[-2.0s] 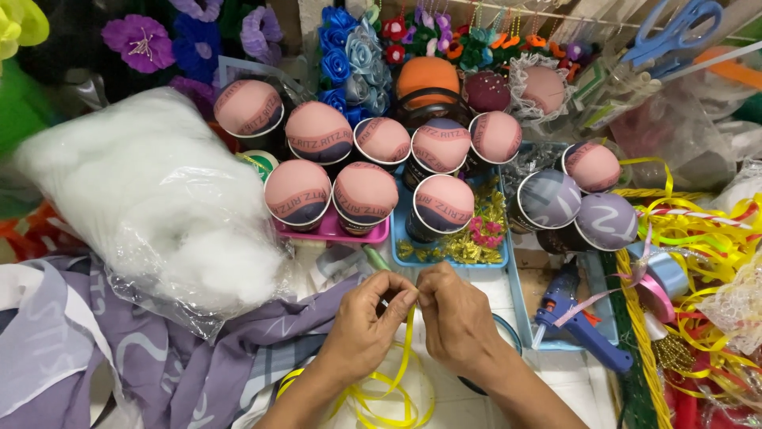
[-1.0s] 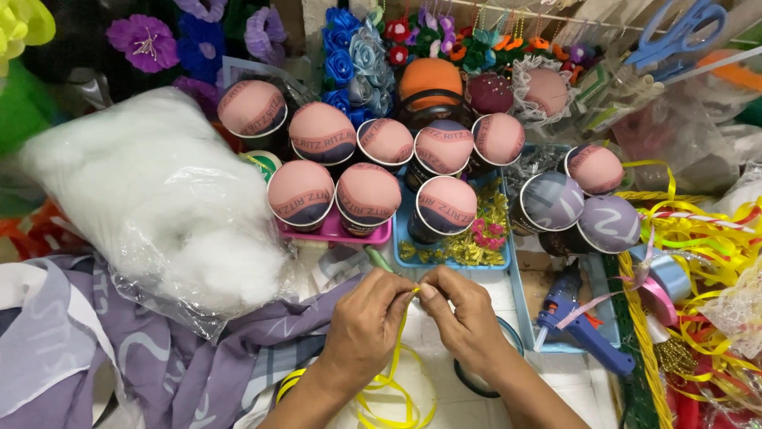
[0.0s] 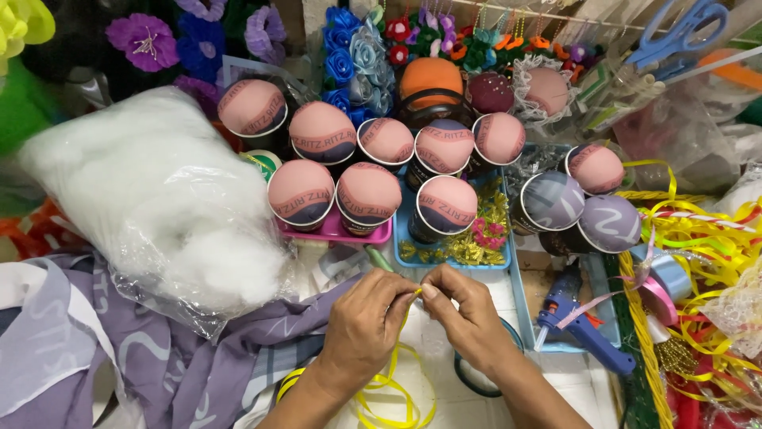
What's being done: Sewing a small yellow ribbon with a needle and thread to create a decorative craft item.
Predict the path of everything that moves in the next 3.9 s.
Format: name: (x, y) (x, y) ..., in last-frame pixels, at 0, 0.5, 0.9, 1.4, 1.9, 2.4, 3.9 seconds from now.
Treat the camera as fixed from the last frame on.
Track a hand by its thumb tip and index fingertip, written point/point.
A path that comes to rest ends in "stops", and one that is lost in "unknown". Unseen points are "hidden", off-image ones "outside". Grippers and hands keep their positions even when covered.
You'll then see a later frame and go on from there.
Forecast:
thin yellow ribbon: (393, 365) (389, 367) (397, 366) (391, 368) (387, 368) (387, 381) (388, 375)
left hand: (413, 292)/(415, 291) (419, 300)/(415, 298) (422, 303)/(424, 297) (425, 304)/(430, 297) (421, 297)/(415, 302) (424, 303)/(431, 289) (412, 290)/(412, 290)
right hand: (424, 285)/(428, 303) (424, 297)/(430, 310) (430, 296)/(429, 303) (437, 298)/(438, 307) (426, 301)/(425, 310) (434, 295)/(430, 302) (441, 277)/(437, 286)

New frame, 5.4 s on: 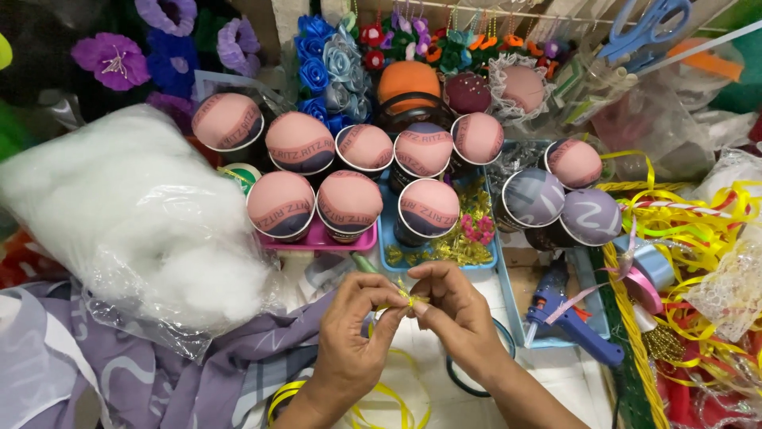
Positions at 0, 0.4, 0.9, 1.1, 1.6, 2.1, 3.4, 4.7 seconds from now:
thin yellow ribbon: (383, 389) (383, 388) (379, 386) (378, 386) (368, 383) (372, 368) (367, 371) (351, 360)
sewing needle with thread: (412, 300) (416, 303) (417, 303) (417, 301) (472, 245) (465, 238) (409, 305) (555, 237)
left hand: (402, 306)/(403, 302) (403, 306)/(407, 304) (400, 303)/(406, 300) (398, 302)/(404, 299) (395, 295)/(395, 294) (389, 293)/(392, 292) (406, 312)/(408, 313) (348, 270)/(347, 267)
right hand: (418, 303)/(412, 278) (419, 308)/(410, 281) (419, 307)/(411, 278) (419, 305)/(412, 276) (484, 257)/(474, 252) (466, 252)/(466, 238) (420, 305)/(419, 313) (565, 250)/(554, 236)

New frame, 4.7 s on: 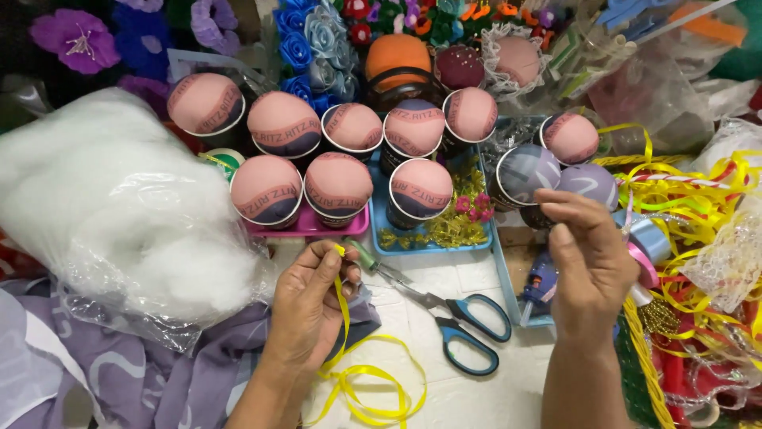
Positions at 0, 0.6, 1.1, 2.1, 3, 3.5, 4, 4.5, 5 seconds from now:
thin yellow ribbon: (343, 346) (321, 359) (310, 364) (328, 361) (329, 361) (323, 363) (321, 365) (320, 367) (341, 368)
sewing needle with thread: (548, 214) (551, 265) (613, 295) (510, 322) (536, 321) (517, 286) (383, 274) (367, 273) (409, 270)
left hand: (337, 255)/(336, 252) (265, 260)/(266, 255) (232, 263)/(227, 253) (274, 261)/(273, 251) (284, 260)/(282, 256) (279, 260)/(276, 255) (287, 274)/(290, 280) (285, 277)/(291, 279) (338, 296)/(341, 294)
right hand: (558, 227)/(547, 213) (556, 275)/(545, 257) (617, 303)/(610, 289) (526, 365)/(511, 321) (542, 328)/(543, 333) (523, 290)/(528, 287) (405, 282)/(400, 280) (384, 285)/(382, 285) (409, 275)/(417, 278)

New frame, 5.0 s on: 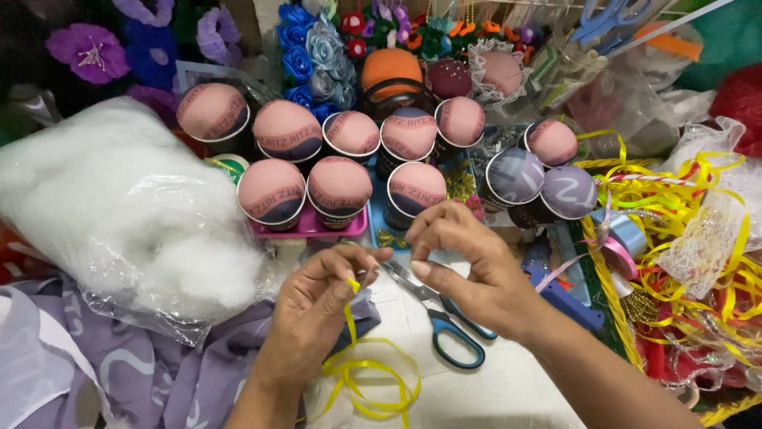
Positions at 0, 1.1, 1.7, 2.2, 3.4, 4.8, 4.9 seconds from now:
thin yellow ribbon: (352, 352) (364, 358) (361, 361) (366, 361) (366, 363) (389, 376) (393, 376)
sewing needle with thread: (413, 260) (473, 230) (436, 250) (406, 278) (501, 199) (552, 201) (537, 211)
left hand: (348, 285)/(349, 284) (376, 297)/(375, 299) (384, 299)/(385, 300) (389, 302)/(389, 303) (390, 304)/(385, 304) (413, 321)/(411, 320) (423, 313)/(420, 311)
right hand: (414, 264)/(420, 267) (480, 224)/(477, 230) (440, 254)/(443, 256) (414, 271)/(407, 273) (514, 193)/(513, 203) (564, 205)/(551, 210) (549, 213)/(535, 218)

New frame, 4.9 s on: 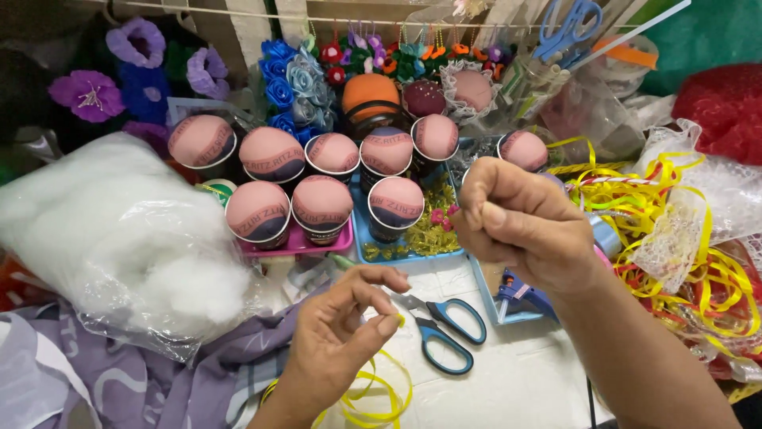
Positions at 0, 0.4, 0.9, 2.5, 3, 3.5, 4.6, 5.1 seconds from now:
thin yellow ribbon: (366, 377) (371, 378) (369, 366) (331, 343) (328, 347) (343, 347) (352, 341) (353, 340)
sewing needle with thread: (480, 213) (424, 248) (453, 227) hidden hidden hidden (366, 276) (363, 276)
left hand: (392, 316)/(390, 314) (428, 303)/(422, 305) (396, 285)/(394, 282) (306, 249)/(306, 245) (302, 245)/(303, 242) (329, 254)/(332, 250) (354, 275)/(359, 271) (354, 276)/(359, 275)
right hand: (488, 215)/(481, 220) (430, 246)/(432, 260) (458, 227)/(453, 236) unknown

